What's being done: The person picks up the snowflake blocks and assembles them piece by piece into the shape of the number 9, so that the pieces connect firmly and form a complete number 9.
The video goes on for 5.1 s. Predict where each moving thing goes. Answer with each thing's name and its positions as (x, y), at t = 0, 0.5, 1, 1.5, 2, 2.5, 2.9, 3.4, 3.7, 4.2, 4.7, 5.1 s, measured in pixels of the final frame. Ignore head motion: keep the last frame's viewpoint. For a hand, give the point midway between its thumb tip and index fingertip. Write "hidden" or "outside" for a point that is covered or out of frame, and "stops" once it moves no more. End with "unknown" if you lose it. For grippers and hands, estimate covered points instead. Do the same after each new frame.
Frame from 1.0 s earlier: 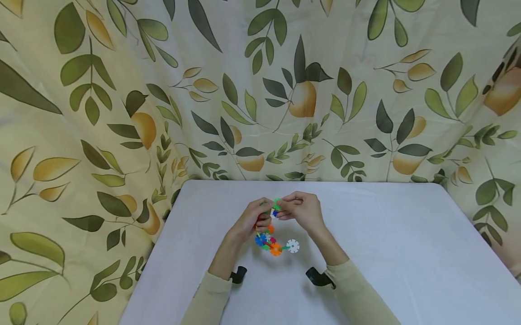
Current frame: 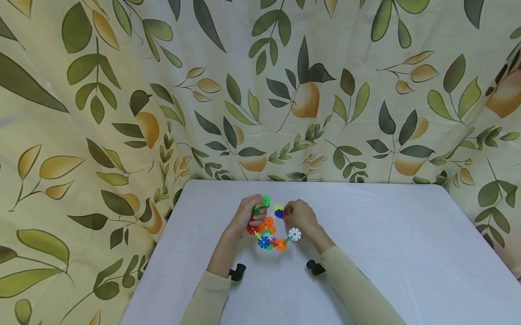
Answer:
red snowflake block: (286, 214) (285, 213) (280, 203) (279, 203) (278, 204) stops
dark blue snowflake block: (279, 214) (279, 214) (279, 214) (279, 214) (279, 214) (279, 214) (279, 214) (279, 214) (279, 214) (281, 212) (286, 203) (284, 207)
left hand: (274, 203) (275, 202) (276, 202) (277, 204) stops
right hand: (294, 216) (296, 212) (292, 205) (292, 204) (291, 205) (290, 208) (289, 207) (288, 207) (287, 212) (291, 211) (297, 200) (296, 203)

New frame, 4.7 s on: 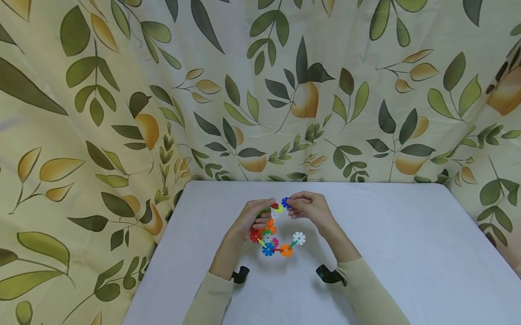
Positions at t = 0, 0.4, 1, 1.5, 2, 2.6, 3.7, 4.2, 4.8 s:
light green snowflake block: (264, 205) (263, 202) (267, 207) (259, 203) (257, 211) stops
red snowflake block: (274, 206) (275, 207) hidden hidden (265, 207) stops
dark blue snowflake block: (286, 203) (284, 207) (282, 211) (276, 203) (272, 204) (268, 203) (267, 203) (267, 200) (268, 199)
orange snowflake block: (270, 223) (270, 223) (270, 223) (270, 223) (270, 223) (274, 221) (277, 205) (275, 202) (274, 201)
right hand: (297, 201) (296, 204) (295, 207) (293, 201) (276, 222) (285, 220) (290, 199) stops

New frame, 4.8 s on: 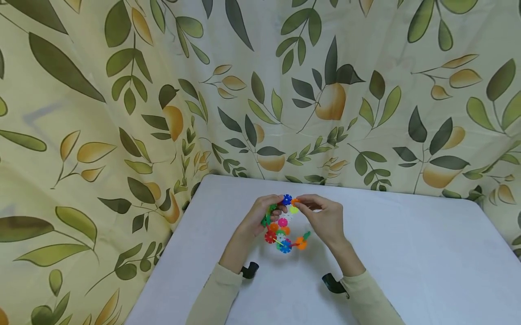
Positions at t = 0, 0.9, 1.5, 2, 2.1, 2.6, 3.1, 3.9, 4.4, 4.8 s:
multicolored snowflake block chain: (278, 239) (280, 245) (274, 243) (274, 243) (274, 242) (274, 243) (276, 243) (279, 244) (282, 247) (282, 250)
light green snowflake block: (272, 209) (273, 216) (267, 212) (263, 215) (262, 215) (263, 215) (264, 216) (268, 219) (273, 223) (272, 225)
red snowflake block: (280, 204) (280, 210) (274, 206) (268, 208) (268, 208) (268, 209) hidden hidden hidden hidden
dark blue snowflake block: (287, 200) (286, 206) (280, 201) (276, 203) (275, 203) (274, 205) (276, 199) (277, 200) (280, 203) (280, 205)
orange snowflake block: (295, 201) (292, 206) (288, 202) (284, 203) (284, 204) (284, 205) (286, 206) (288, 206) (290, 208) (290, 210)
white snowflake block: (280, 237) (280, 237) (280, 237) (280, 237) (280, 237) (291, 222) (303, 205) (297, 205) (298, 208) (295, 210)
right hand: (305, 202) (304, 207) (309, 201) (295, 230) (291, 233) (292, 234) (315, 204) (310, 203) (311, 206) (309, 208)

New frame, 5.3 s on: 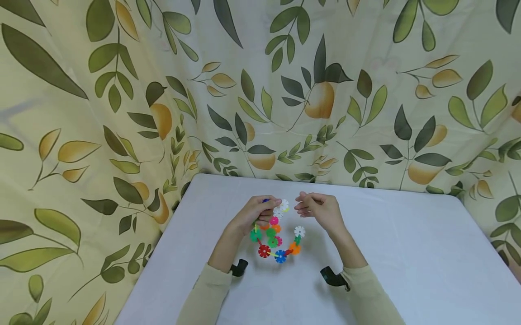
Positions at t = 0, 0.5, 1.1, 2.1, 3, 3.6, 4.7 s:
dark blue snowflake block: (266, 200) (261, 206) (261, 205) (266, 208) (270, 210) (272, 215) (257, 203)
orange snowflake block: (275, 205) (268, 203) (268, 201) (273, 205) hidden hidden (261, 197)
white snowflake block: (283, 205) (276, 199) (275, 197) (280, 200) (282, 200) (285, 202) (266, 190)
green snowflake block: (273, 242) (273, 242) (274, 240) (292, 201) (289, 201) (289, 203) (273, 189)
left hand: (287, 206) (277, 203) (278, 201) (285, 203) (288, 202) (291, 205) (274, 193)
right hand: (307, 197) (290, 228) (285, 236) (302, 203) (300, 203) (299, 205) (302, 200)

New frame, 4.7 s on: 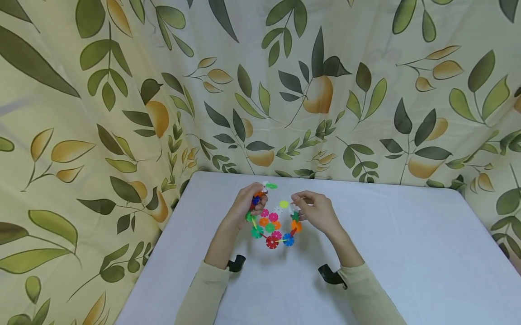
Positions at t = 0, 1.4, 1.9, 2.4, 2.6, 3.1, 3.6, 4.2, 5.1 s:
multicolored snowflake block chain: (271, 235) (271, 238) (266, 241) (259, 240) (260, 242) (264, 242) (268, 243) (269, 243) (274, 250)
light green snowflake block: (249, 217) (247, 223) (246, 224) (238, 223) (239, 224) (242, 225) (247, 226) (249, 227) (255, 235)
orange snowflake block: (260, 194) hidden hidden hidden hidden (252, 203) (257, 205) (258, 206) (260, 208)
white snowflake block: (265, 187) (263, 191) (262, 193) (257, 192) (258, 192) (261, 193) (265, 194) (266, 195) (264, 200)
green snowflake block: (271, 186) (269, 194) (270, 199) (265, 198) (266, 198) (268, 197) (272, 199) (274, 200) (277, 202)
light green snowflake block: (269, 227) (269, 227) (269, 227) (269, 227) (269, 227) (277, 214) (283, 200) (282, 200) (285, 207)
left hand: (273, 190) (278, 194) (279, 198) (272, 198) (272, 199) (275, 198) (280, 200) (280, 200) (287, 206)
right hand: (301, 197) (301, 204) (290, 220) (278, 225) (277, 227) (288, 215) (295, 197) (294, 197) (295, 202)

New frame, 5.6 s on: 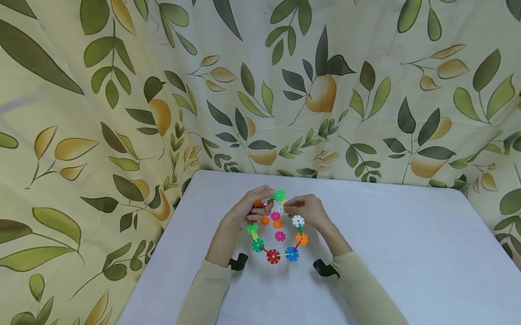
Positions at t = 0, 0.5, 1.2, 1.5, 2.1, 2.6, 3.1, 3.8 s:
multicolored snowflake block chain: (274, 243) (276, 242) (278, 240) (280, 240) (282, 242) (284, 242) (287, 242) (282, 229)
light green snowflake block: (252, 228) (254, 228) (254, 230) (256, 231) (259, 233) (260, 235) (263, 235) (264, 230)
light green snowflake block: (279, 196) (281, 196) (280, 196) (279, 195) (279, 194) (281, 196) (281, 194) (271, 186)
orange snowflake block: (278, 224) (278, 224) (278, 221) (281, 206) (289, 198) (291, 198) (291, 197) (281, 187)
left hand: (281, 196) (283, 198) (283, 197) (281, 197) (281, 196) (285, 196) (285, 193) (278, 185)
right hand: (294, 206) (287, 226) (287, 220) (292, 206) (299, 200) (301, 201) (302, 198) (310, 197)

